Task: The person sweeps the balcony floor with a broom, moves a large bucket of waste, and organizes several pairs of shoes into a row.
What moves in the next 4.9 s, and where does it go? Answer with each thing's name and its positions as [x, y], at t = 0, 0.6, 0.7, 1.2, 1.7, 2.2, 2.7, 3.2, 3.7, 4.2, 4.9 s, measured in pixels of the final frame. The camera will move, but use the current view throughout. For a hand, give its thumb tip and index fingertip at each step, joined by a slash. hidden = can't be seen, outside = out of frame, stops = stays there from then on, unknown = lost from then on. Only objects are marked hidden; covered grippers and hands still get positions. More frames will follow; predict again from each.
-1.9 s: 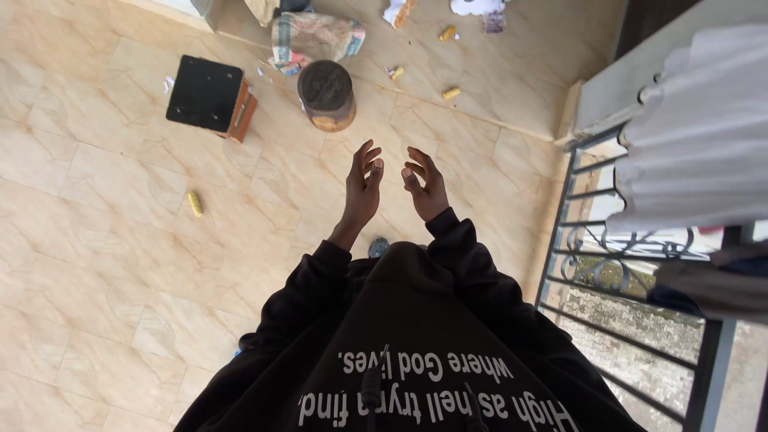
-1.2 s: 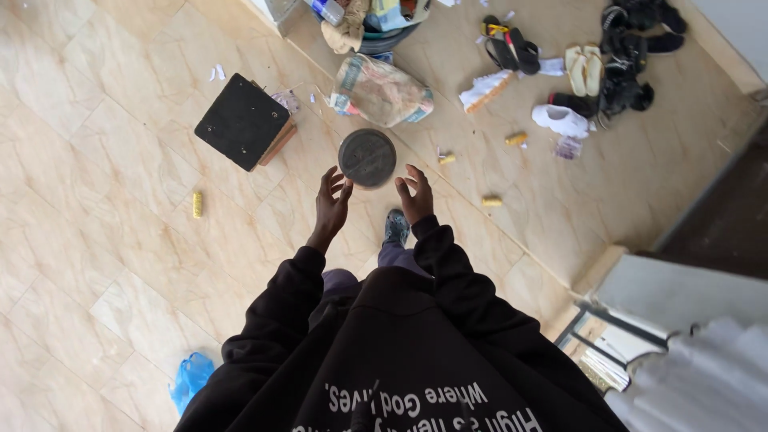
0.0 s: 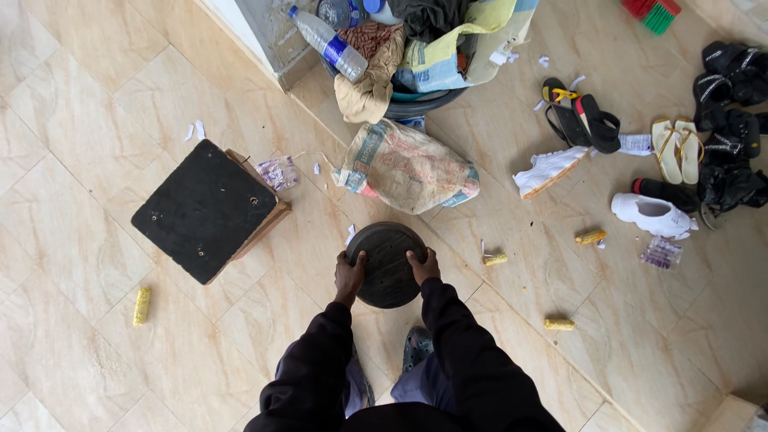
dark round wooden mortar: [386, 264] [379, 279] [376, 283] [345, 379] outside outside outside outside outside outside outside
left hand: [364, 250]/[342, 249] [347, 258]/[318, 263] [340, 270]/[309, 272] outside outside outside unknown
right hand: [406, 251]/[428, 244] [409, 263]/[430, 251] [412, 270]/[438, 255] [394, 388]/[428, 320] outside outside outside unknown

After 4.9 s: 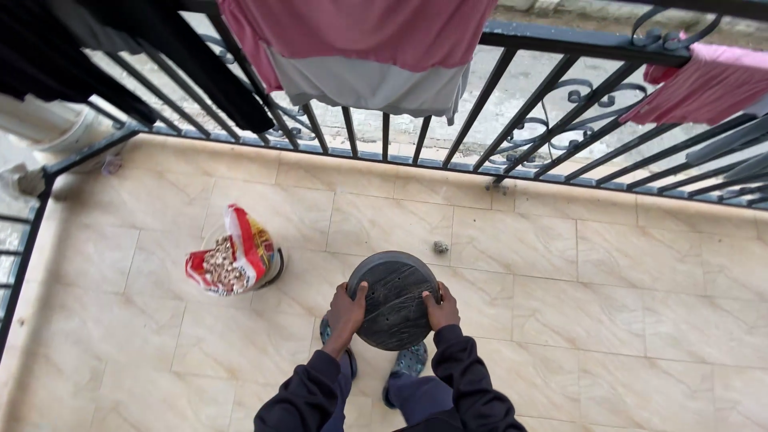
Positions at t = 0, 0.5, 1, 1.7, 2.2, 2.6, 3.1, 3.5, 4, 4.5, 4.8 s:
dark round wooden mortar: [392, 300] [379, 266] [383, 265] [391, 264] [391, 264] [391, 264] [391, 264] [391, 264] hidden hidden hidden
left hand: [366, 283]/[345, 282] [362, 253]/[345, 255] [364, 247]/[354, 255] [387, 276]/[373, 261] [439, 331]/[422, 292] outside/[496, 375] outside outside outside outside outside
right hand: [424, 290]/[435, 278] [403, 258]/[410, 252] [406, 256]/[410, 253] [407, 271]/[413, 261] [444, 305]/[444, 288] [502, 397]/[512, 376] outside outside outside outside outside

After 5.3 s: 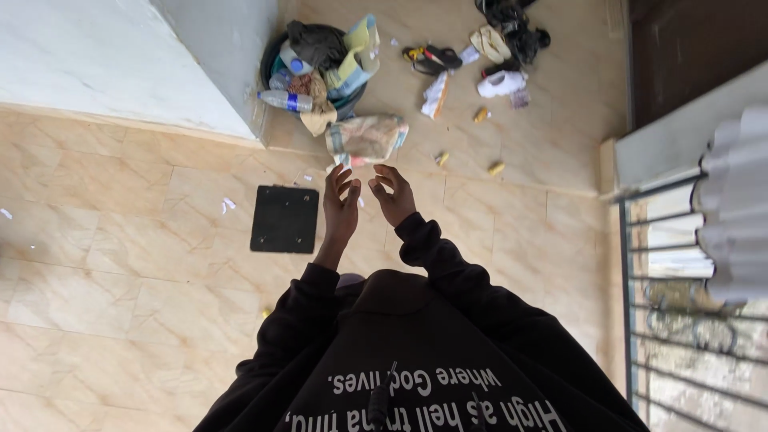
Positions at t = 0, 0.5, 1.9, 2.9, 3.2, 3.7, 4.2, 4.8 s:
large black bucket of waste: [314, 72] [314, 72] [314, 72] [313, 83] [313, 85] [315, 80] [319, 69] [324, 44]
left hand: [357, 183]/[342, 165] [357, 51]/[343, 39] outside [305, 95]/[293, 117] [303, 97]/[291, 122] [302, 92]/[289, 112] [304, 77]/[291, 101] [332, 53]/[326, 90]
right hand: [371, 184]/[376, 167] [367, 60]/[367, 48] outside [312, 40]/[307, 24] [312, 40]/[308, 22] [314, 35]/[310, 19] [314, 15]/outside outside

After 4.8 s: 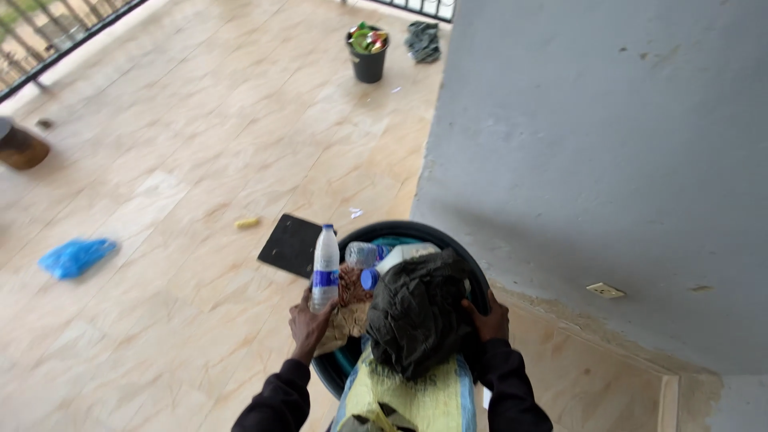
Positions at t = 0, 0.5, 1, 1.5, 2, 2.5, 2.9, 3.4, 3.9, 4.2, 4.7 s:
large black bucket of waste: [401, 314] [317, 304] [193, 304] [100, 275] [59, 211] [8, 154] outside outside outside [24, 128] [47, 148]
left hand: [337, 301]/[308, 287] [242, 323]/[203, 323] [113, 328]/[77, 337] [12, 312]/outside outside outside outside outside outside outside [2, 161]/outside
right hand: [462, 306]/[491, 294] [377, 273]/[405, 248] [252, 265]/[287, 239] [158, 229]/[192, 206] [107, 169]/[137, 155] [50, 112]/[85, 105] [22, 88]/[57, 84] [10, 68]/[42, 68] [23, 74]/[49, 74] [50, 99]/[72, 99] [71, 119]/[91, 119]

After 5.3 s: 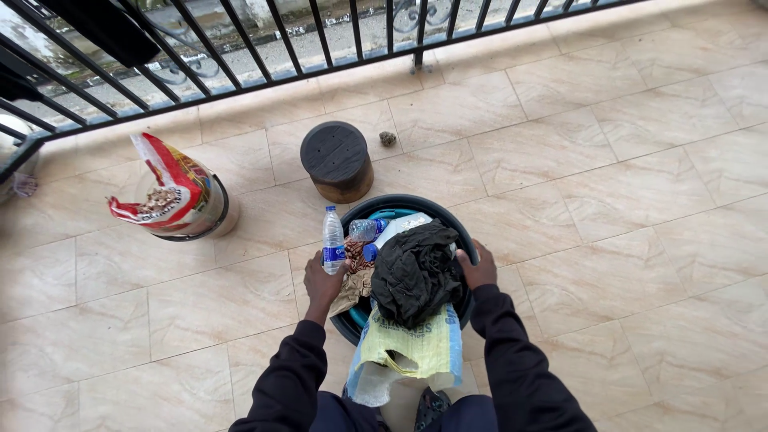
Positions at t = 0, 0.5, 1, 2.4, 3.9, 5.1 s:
large black bucket of waste: [401, 271] [416, 275] [416, 275] hidden hidden hidden
left hand: [350, 263]/[318, 251] [412, 296]/[377, 268] outside/[551, 426] unknown
right hand: [458, 251]/[475, 240] [488, 297]/[495, 272] outside unknown

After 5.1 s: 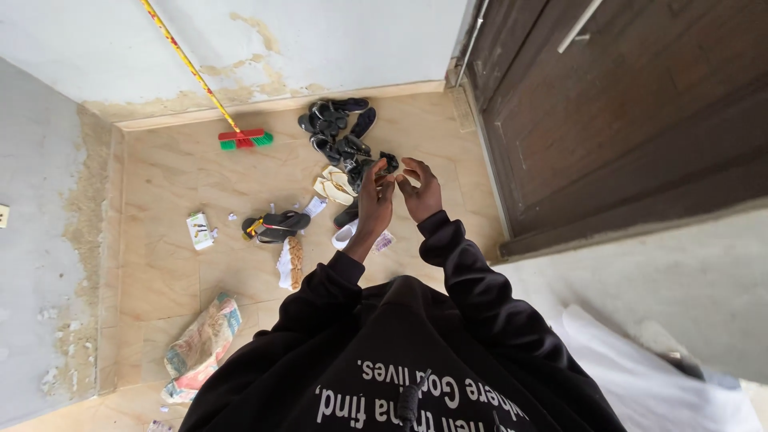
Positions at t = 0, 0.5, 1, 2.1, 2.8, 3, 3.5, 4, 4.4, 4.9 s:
left hand: [390, 178]/[382, 160] [388, 83]/[368, 75] [384, 17]/[362, 19] outside outside outside outside [318, 43]/[314, 56] [336, 65]/[331, 82] [343, 122]/[336, 131]
right hand: [397, 177]/[405, 159] [391, 85]/[390, 70] [386, 15]/[377, 9] [281, 10]/[274, 12] [271, 29]/[269, 35] [270, 48]/[268, 51] [272, 57]/[273, 68] [301, 52]/[298, 62] [329, 61]/[325, 65] [340, 113]/[336, 111]

